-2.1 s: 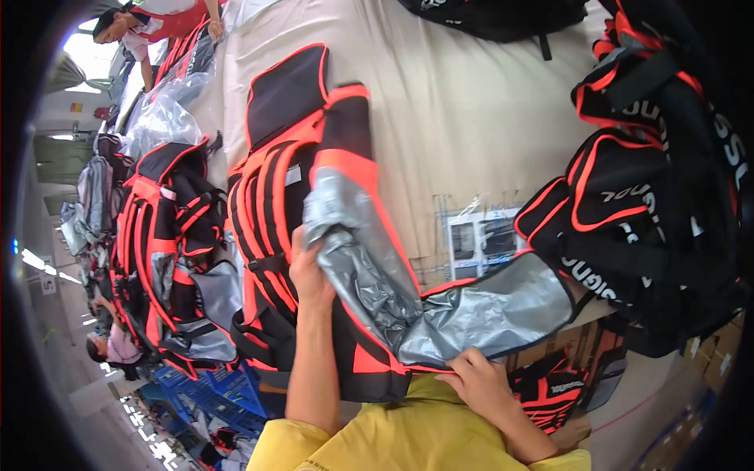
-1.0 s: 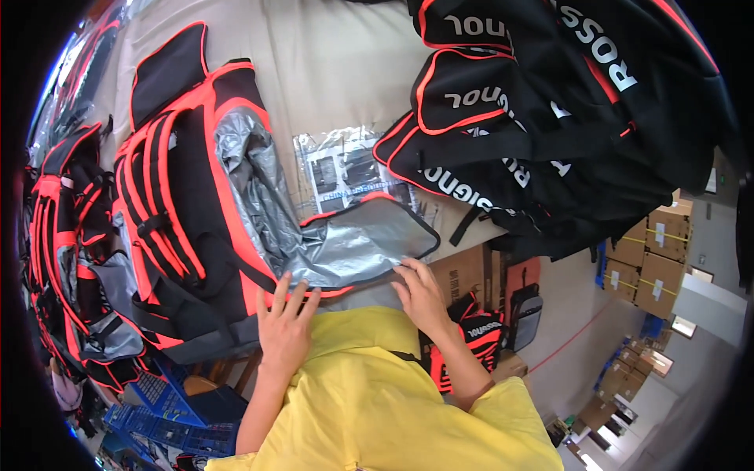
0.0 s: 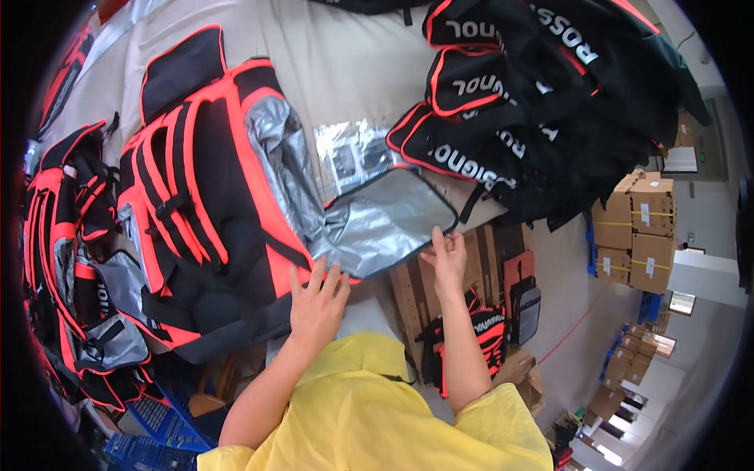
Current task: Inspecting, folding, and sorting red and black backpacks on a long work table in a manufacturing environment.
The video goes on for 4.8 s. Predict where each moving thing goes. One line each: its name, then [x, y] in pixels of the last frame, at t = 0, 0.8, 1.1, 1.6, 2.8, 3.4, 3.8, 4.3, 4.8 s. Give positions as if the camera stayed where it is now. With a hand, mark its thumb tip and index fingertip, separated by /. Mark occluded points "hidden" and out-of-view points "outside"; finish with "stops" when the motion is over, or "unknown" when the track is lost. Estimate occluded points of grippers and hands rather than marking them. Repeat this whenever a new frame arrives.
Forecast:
red and black backpack: [224, 206] [213, 216] [191, 233] [171, 239] [140, 246] [192, 199] [175, 220] [206, 213] [206, 219]
left hand: [339, 296]/[342, 278] [231, 355]/[192, 327] [207, 339]/[183, 312] [177, 300]/[168, 285] [166, 355]/[151, 352] [221, 306]/[182, 277] [209, 307]/[173, 284] [211, 302]/[174, 282] [199, 301]/[172, 283]
right hand: [437, 228]/[441, 228] [415, 258]/[427, 242] [314, 279]/[319, 246] [330, 296]/[332, 292] [265, 308]/[232, 257] [247, 226]/[252, 188] [219, 320]/[202, 310] [300, 372]/[289, 359] [305, 355]/[305, 336]

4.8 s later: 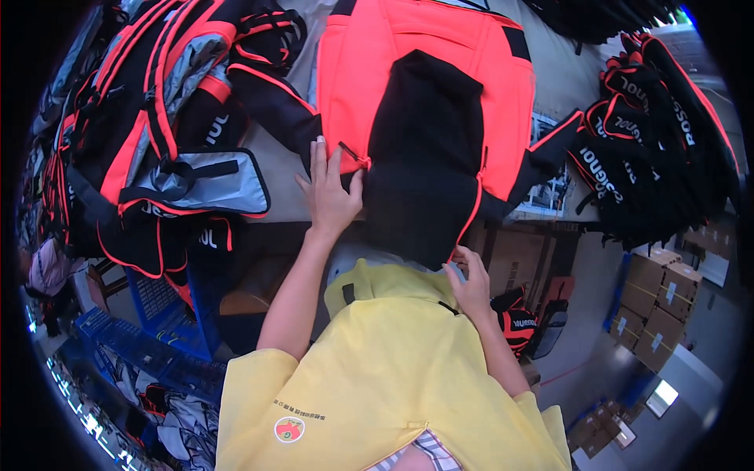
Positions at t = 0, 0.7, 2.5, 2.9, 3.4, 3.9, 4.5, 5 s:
red and black backpack: [424, 106] [427, 96] [411, 89] [424, 88] [416, 87] [408, 76] [416, 83] [422, 88]
left hand: [357, 178]/[336, 146] [410, 211]/[413, 199] [415, 216]/[414, 192] [418, 216]/[418, 202] [428, 225]/[420, 207] [396, 59]/[382, 43] [379, 59]/[364, 37] [375, 61]/[359, 39]
right hand: [446, 266]/[458, 247] [451, 186]/[451, 182] [419, 114]/[420, 99] [425, 251]/[411, 221] [424, 106]/[422, 104] [408, 116]/[415, 115] [398, 29]/[411, 19] [515, 52]/[520, 61]

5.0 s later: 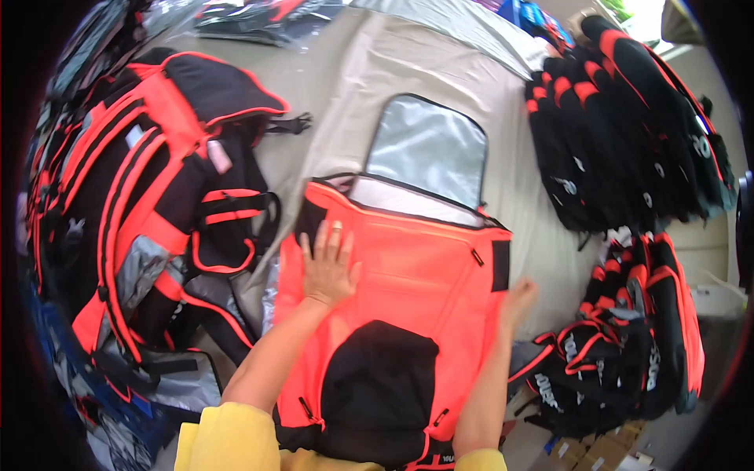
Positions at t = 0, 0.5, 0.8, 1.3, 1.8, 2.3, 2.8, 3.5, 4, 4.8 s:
red and black backpack: [392, 318] [386, 312] [381, 314] [386, 330] [399, 316] [391, 311] [380, 325] [392, 331] [380, 329] [379, 324]
left hand: [353, 265]/[342, 233] [364, 259]/[354, 228] [424, 234]/[407, 223] [427, 362]/[412, 355] [403, 281]/[392, 282] [471, 254]/[458, 244] [414, 311]/[428, 304] [455, 273]/[462, 283] [488, 304]/[480, 308] [374, 328]/[373, 299]
right hand: [511, 271]/[513, 277] [398, 316]/[423, 297] [397, 315]/[421, 296] [395, 327]/[415, 309] [386, 313]/[405, 298] [379, 311]/[401, 294] [380, 316]/[404, 293] [390, 311]/[411, 291] [405, 319]/[419, 311] [395, 306]/[418, 296]

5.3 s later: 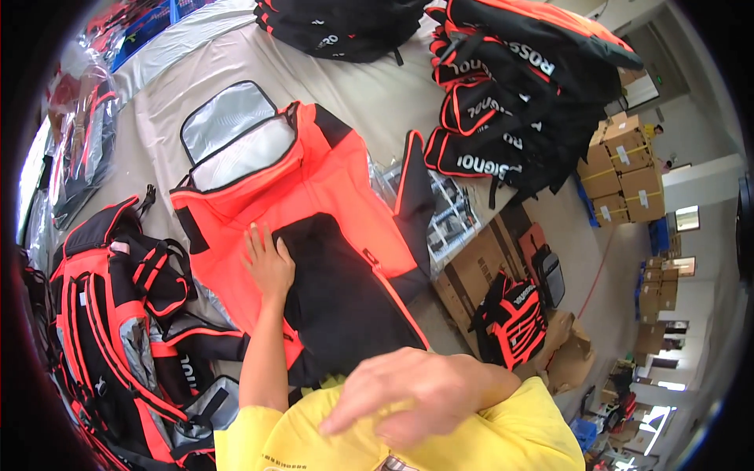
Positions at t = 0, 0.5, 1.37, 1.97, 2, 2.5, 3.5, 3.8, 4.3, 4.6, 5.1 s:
red and black backpack: [300, 230] [295, 233] [285, 237] [292, 222] [289, 223] [304, 242] outside [530, 43] [520, 41] [522, 40] [533, 46]
left hand: [280, 242]/[264, 226] [291, 316]/[271, 304] [347, 332]/[317, 312] [358, 355]/[337, 328] [358, 360]/[339, 333] [260, 370]/[274, 346] unknown
right hand: [383, 438]/[350, 439] outside [429, 382]/[414, 367] [363, 308]/[353, 302] [359, 307]/[349, 301] [394, 324]/[396, 307] [673, 48]/[663, 39] [604, 91]/[596, 91] [609, 94]/[599, 94] [611, 92]/[603, 92] [618, 107]/[610, 107]

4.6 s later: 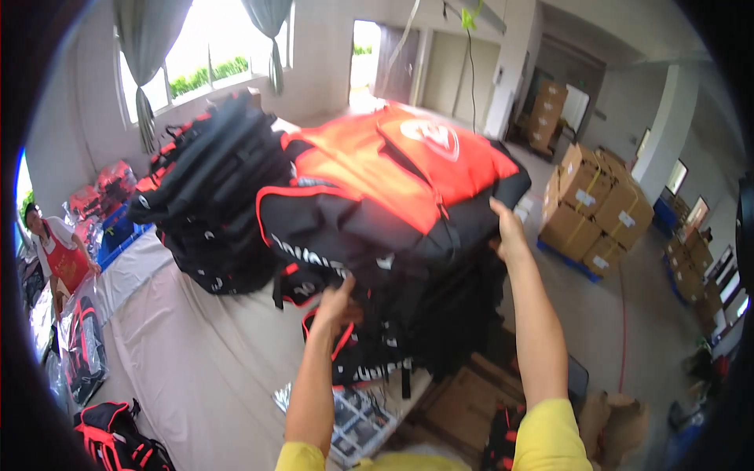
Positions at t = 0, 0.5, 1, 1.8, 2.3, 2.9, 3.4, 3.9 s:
red and black backpack: [395, 188] [413, 195] [475, 210] [437, 211] [456, 228] [467, 220] [480, 223] [439, 227]
left hand: [353, 276]/[349, 293] [370, 267]/[367, 272] [481, 312]/[470, 335] [491, 366]/[480, 363] [463, 230]/[459, 214] [466, 204]/[458, 202] [395, 254]/[389, 236] outside/[364, 468]
right hand: [491, 198]/[486, 201] [510, 208]/[503, 213] [590, 255]/[580, 258] [550, 230]/[540, 238] [543, 257]/[534, 249] [504, 413]/[500, 414] outside [488, 409]/[487, 410]

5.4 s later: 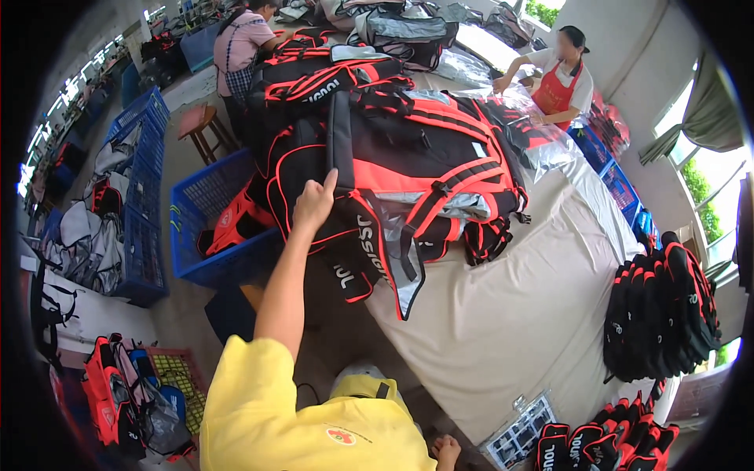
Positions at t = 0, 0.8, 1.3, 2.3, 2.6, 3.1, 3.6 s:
red and black backpack: [424, 159] [606, 443] [604, 452] [526, 325] [513, 324] [512, 315] [515, 298]
left hand: [333, 174]/[320, 195] [500, 431]/[483, 430] [471, 399]/[477, 388] [461, 364]/[466, 358] [423, 360]/[426, 352] [431, 356]/[432, 348] [459, 337]/[455, 331]
right hand: [448, 434]/[442, 435] [452, 461]/[453, 459] [477, 451]/[481, 444] [438, 381]/[460, 363] [455, 403]/[470, 402] [471, 358]/[479, 353] [488, 325]/[512, 329]

